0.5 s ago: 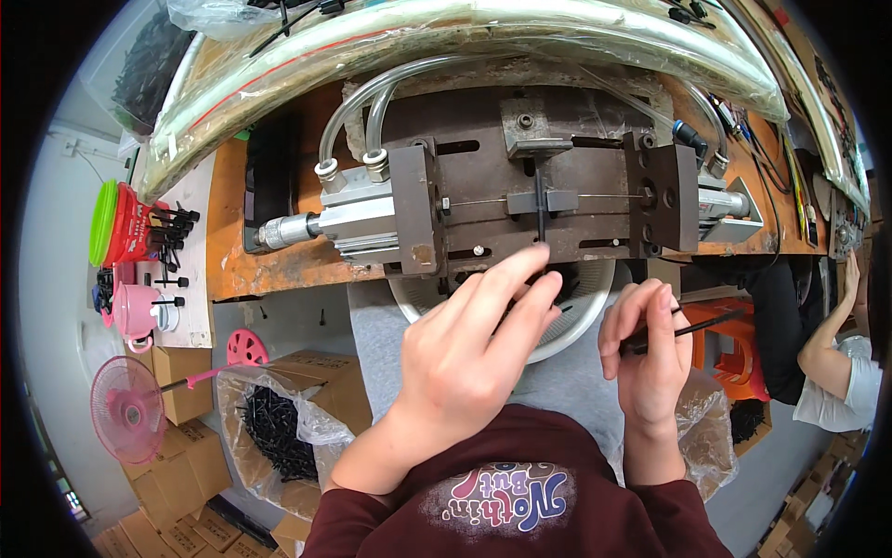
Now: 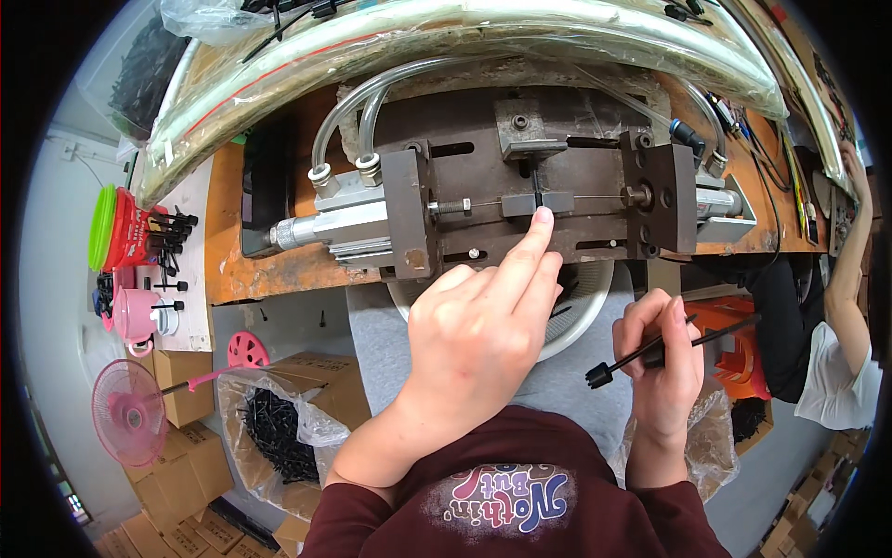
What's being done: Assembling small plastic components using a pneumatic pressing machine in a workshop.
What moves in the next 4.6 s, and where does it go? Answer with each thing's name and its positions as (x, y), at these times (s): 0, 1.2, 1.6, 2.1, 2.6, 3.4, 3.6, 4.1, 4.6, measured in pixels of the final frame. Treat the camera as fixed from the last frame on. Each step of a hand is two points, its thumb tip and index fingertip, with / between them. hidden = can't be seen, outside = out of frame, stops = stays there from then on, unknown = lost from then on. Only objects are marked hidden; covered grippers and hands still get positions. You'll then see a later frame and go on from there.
black plastic rod with knob end: (636, 353) (545, 282) (536, 203) (538, 197) (544, 343) (527, 365) (535, 350) hidden hidden
black plastic rod with knob end: (704, 339) (684, 292) (703, 321) (697, 311) (594, 226) (544, 201) (543, 201) (552, 215) hidden
left hand: (547, 298)/(546, 261) (535, 359)/(543, 321) (539, 294)/(547, 266) (538, 291)/(543, 259) (536, 398)/(541, 374) (523, 378)/(528, 360) (531, 373)/(536, 355) (522, 370)/(525, 342) (517, 379)/(522, 369)
right hand: (678, 297)/(629, 341) (683, 259)/(625, 293) (739, 298)/(686, 306) (682, 313)/(662, 265) (581, 240)/(600, 239) (560, 283)/(546, 252) (558, 283)/(549, 253) (558, 276)/(552, 251) (533, 346)/(533, 332)

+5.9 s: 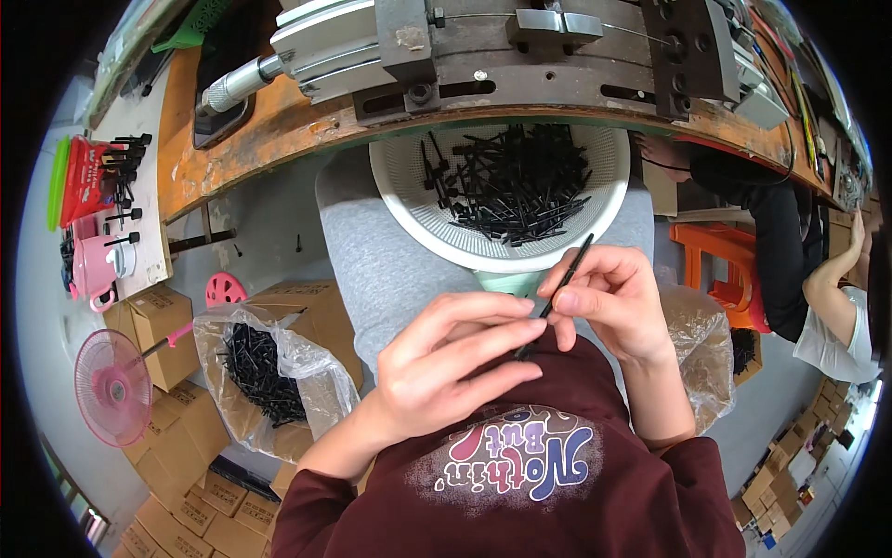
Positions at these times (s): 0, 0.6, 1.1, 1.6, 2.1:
black plastic rod with knob end: (553, 297) (579, 281) (683, 205) hidden hidden
left hand: (526, 366)/(535, 325) (546, 359)/(559, 326) (633, 341)/(645, 312) unknown
right hand: (562, 295)/(558, 295) (601, 246)/(580, 251) (747, 119)/(721, 124) (722, 150)/(699, 133) (702, 142)/(689, 117)

